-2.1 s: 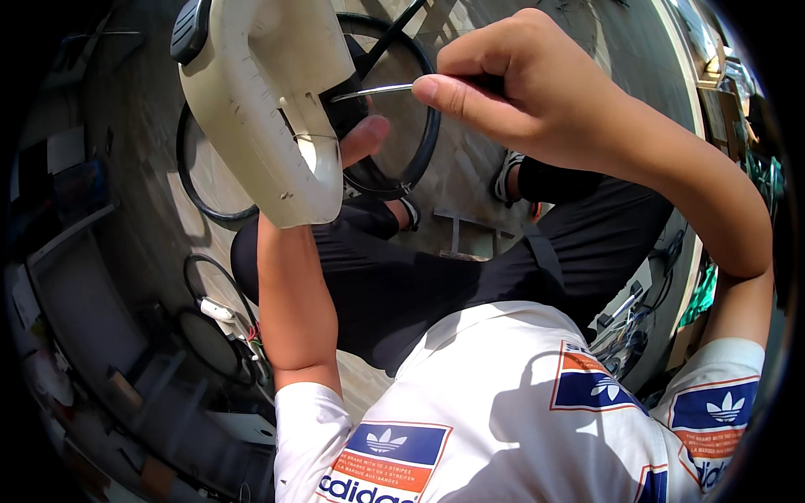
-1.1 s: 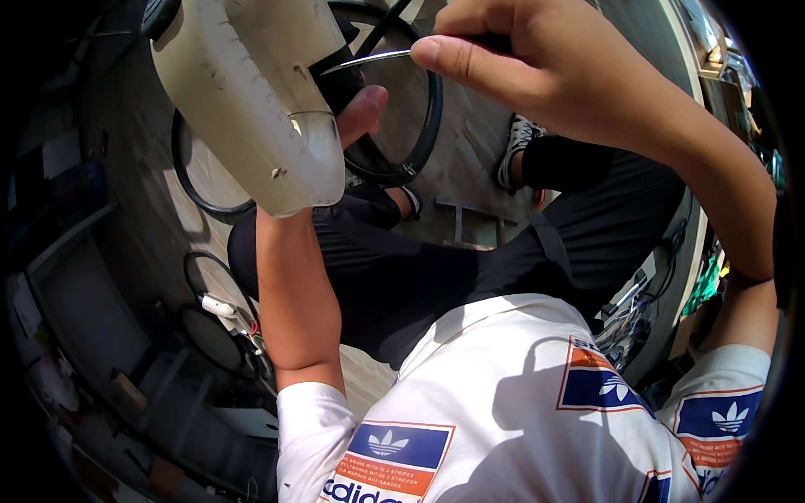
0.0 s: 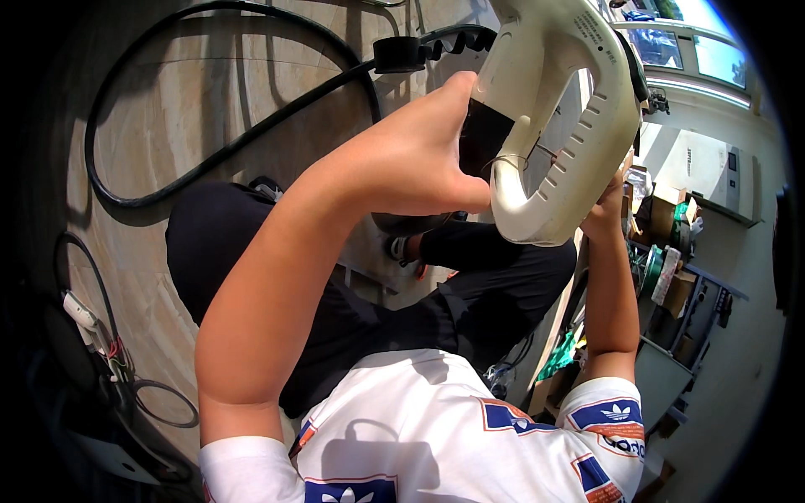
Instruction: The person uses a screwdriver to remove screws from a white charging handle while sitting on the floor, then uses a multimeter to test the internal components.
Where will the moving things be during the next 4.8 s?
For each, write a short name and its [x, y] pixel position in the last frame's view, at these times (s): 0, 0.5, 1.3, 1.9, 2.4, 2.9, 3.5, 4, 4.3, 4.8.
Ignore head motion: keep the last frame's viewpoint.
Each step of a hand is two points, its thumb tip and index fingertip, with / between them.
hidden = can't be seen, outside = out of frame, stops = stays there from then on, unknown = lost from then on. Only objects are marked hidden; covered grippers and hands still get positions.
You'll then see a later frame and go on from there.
white charging handle with black cable: [553, 94] [590, 121] [356, 26] [354, 57] [369, 75] [378, 72] [348, 66] [388, 51] [340, 16] [348, 6]
yellow and black screwdriver: [548, 153] [569, 173] [500, 160] [464, 199] [496, 196] [505, 188] [484, 179] [502, 183] [480, 213] [449, 187]
left hand: [489, 197]/[506, 103] [532, 115]/[536, 134] [353, 54]/[410, 58] [389, 78]/[418, 97] [429, 94]/[420, 102] [431, 88]/[428, 102] [414, 70]/[411, 90] [414, 66]/[422, 88] [274, 6]/[397, 54] outside/[393, 54]
right hand: [563, 173]/[558, 157] [582, 187]/[577, 175] [517, 179]/[526, 156] [500, 228]/[491, 203] [516, 214]/[498, 203] [511, 197]/[506, 182] [493, 190]/[521, 193] [517, 192]/[533, 193] [504, 213]/[528, 211] [469, 210]/[489, 207]

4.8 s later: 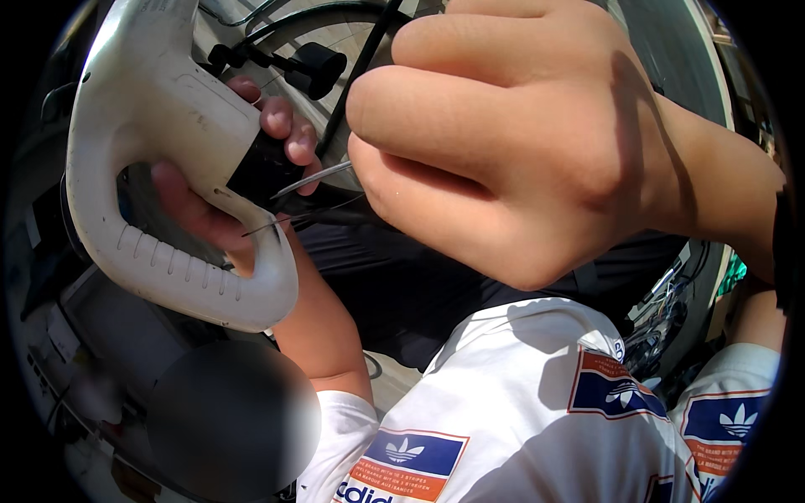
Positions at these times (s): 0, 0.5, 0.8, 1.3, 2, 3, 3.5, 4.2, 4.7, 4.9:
white charging handle with black cable: [163, 132] [176, 125] [182, 122] [216, 130] [191, 138] [179, 125] [160, 117] [161, 130] [186, 131] [201, 129]
yellow and black screwdriver: [340, 169] [356, 161] [365, 148] [400, 138] [378, 122] [358, 98] [306, 138] [302, 142] [333, 114] [333, 113]
left hand: [136, 184]/[248, 79] [158, 161]/[263, 84] [173, 148]/[272, 80] [208, 125]/[299, 77] [185, 122]/[265, 82] [165, 148]/[268, 74] [142, 165]/[245, 76] [140, 178]/[236, 95] [181, 135]/[270, 88] [202, 127]/[281, 88]
right hand: [414, 163]/[424, 152] [413, 155]/[417, 128] [426, 121]/[424, 107] [422, 137]/[451, 120] [421, 113]/[438, 97] [434, 70]/[454, 54] [405, 120]/[440, 106] [362, 113]/[404, 87] [371, 109]/[433, 84] [360, 110]/[425, 89]

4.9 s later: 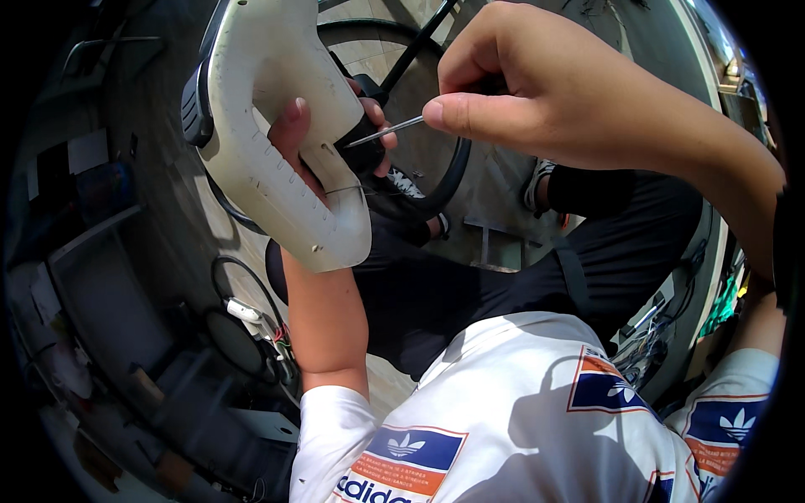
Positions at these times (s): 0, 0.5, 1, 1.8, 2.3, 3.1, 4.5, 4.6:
white charging handle with black cable: [277, 101] [293, 130] [292, 147] [286, 159] [293, 165] [237, 146] [255, 126] [260, 126]
yellow and black screwdriver: [425, 118] [448, 121] [447, 120] [428, 107] [432, 109] [433, 53] [377, 156] [378, 154]
left hand: [288, 98]/[355, 86] [312, 97]/[367, 81] [299, 96]/[362, 77] [279, 88]/[355, 77] [291, 84]/[354, 75] [285, 132]/[285, 125] [313, 168]/[300, 131] [317, 161]/[304, 128]
right hand: [452, 121]/[498, 117] [466, 123]/[508, 111] [455, 125]/[510, 123] [442, 108]/[480, 96] [442, 114]/[495, 137] [440, 67]/[458, 63] [432, 172]/[403, 148] [436, 169]/[413, 150]

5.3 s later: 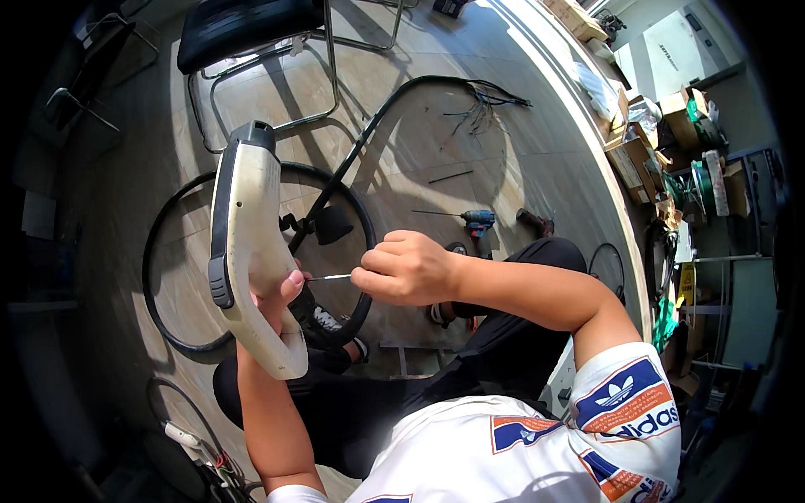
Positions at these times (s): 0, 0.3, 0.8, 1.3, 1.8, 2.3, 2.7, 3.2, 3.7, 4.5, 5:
white charging handle with black cable: [254, 245] [265, 244] [279, 242] [267, 250] [255, 249] [258, 248] [257, 250] [250, 249] [219, 260] [222, 275] [228, 275]
yellow and black screwdriver: [350, 275] [360, 280] [372, 276] [360, 282] [357, 278] [355, 283] [350, 279] [351, 282] [335, 265] [340, 273] [337, 276]
left hand: [300, 274]/[279, 241] [307, 283]/[290, 248] [318, 292]/[310, 246] [308, 310]/[303, 254] [297, 308]/[287, 244] [299, 313]/[291, 246] [300, 316]/[286, 246] [293, 310]/[279, 237] [266, 289]/[253, 237] [268, 299]/[263, 249] [271, 301]/[261, 248]
right hand: [372, 283]/[367, 275] [367, 287]/[370, 280] [374, 276]/[376, 275] [382, 287]/[366, 281] [370, 286]/[371, 279] [359, 289]/[361, 287] [375, 283]/[361, 274] [355, 288]/[361, 289] [352, 265]/[350, 263] [352, 274]/[356, 268] [343, 281]/[357, 280]

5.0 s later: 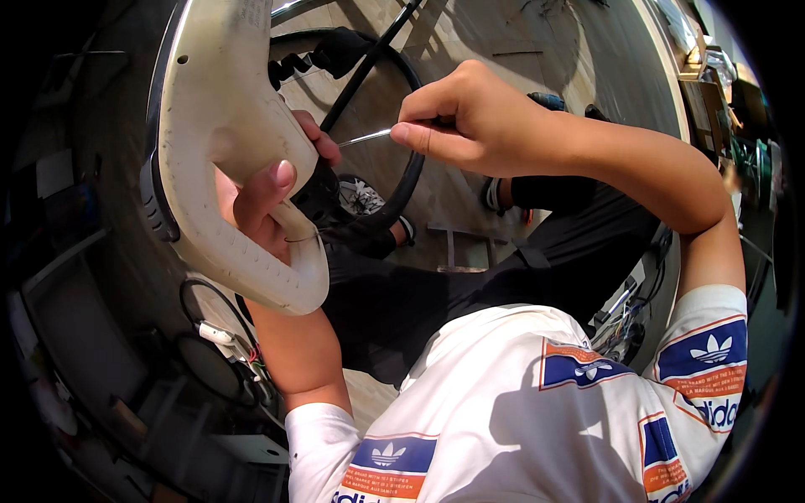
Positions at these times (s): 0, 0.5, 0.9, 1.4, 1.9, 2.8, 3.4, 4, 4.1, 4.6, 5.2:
white charging handle with black cable: [226, 138] [235, 123] [170, 173] [168, 163] [175, 145] [228, 126] [226, 129] [254, 144] [255, 149] [261, 165] [246, 141]
yellow and black screwdriver: [392, 132] [402, 132] [376, 173] [366, 175] [342, 170] [380, 161] [399, 144] [407, 127] [406, 126] [414, 139] [412, 127]
left hand: [288, 165]/[280, 98] [295, 163]/[288, 91] [209, 247]/[211, 141] [201, 260]/[191, 145] [213, 257]/[206, 131] [279, 159]/[281, 85] [274, 144]/[283, 81] [297, 111]/[309, 77] [298, 112]/[308, 77] [316, 126]/[320, 81] [293, 111]/[298, 70]
right hand: [401, 139]/[421, 139] [403, 139]/[425, 144] [432, 179]/[403, 156] [409, 196]/[378, 171] [399, 206]/[396, 169] [434, 167]/[392, 154] [421, 165]/[381, 145] [419, 137]/[449, 129] [418, 136]/[448, 128] [418, 147]/[460, 157] [414, 133]/[468, 143]

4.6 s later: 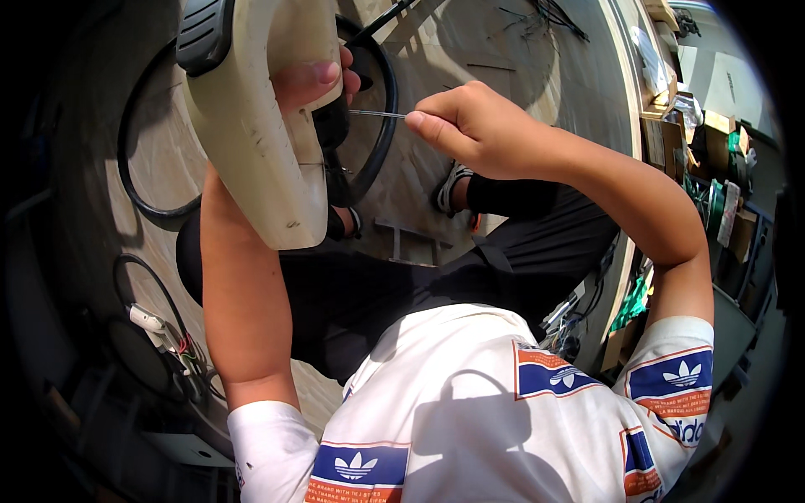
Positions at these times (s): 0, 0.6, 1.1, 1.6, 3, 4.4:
white charging handle with black cable: [258, 98] [247, 71] [209, 55] [210, 42] [233, 80] [203, 37]
yellow and black screwdriver: [405, 117] [410, 103] [378, 108] [355, 107] [361, 57] [363, 117]
left hand: [343, 63]/[342, 31] [317, 45]/[319, 17] [242, 84]/[274, 24] [244, 66]/[262, 15] [310, 6]/[299, 4] [201, 53]/[257, 20]
right hand: [410, 125]/[446, 144] [413, 108]/[459, 130] [438, 121]/[407, 98] [403, 116]/[426, 106] [400, 68]/[442, 70] [420, 133]/[402, 103]

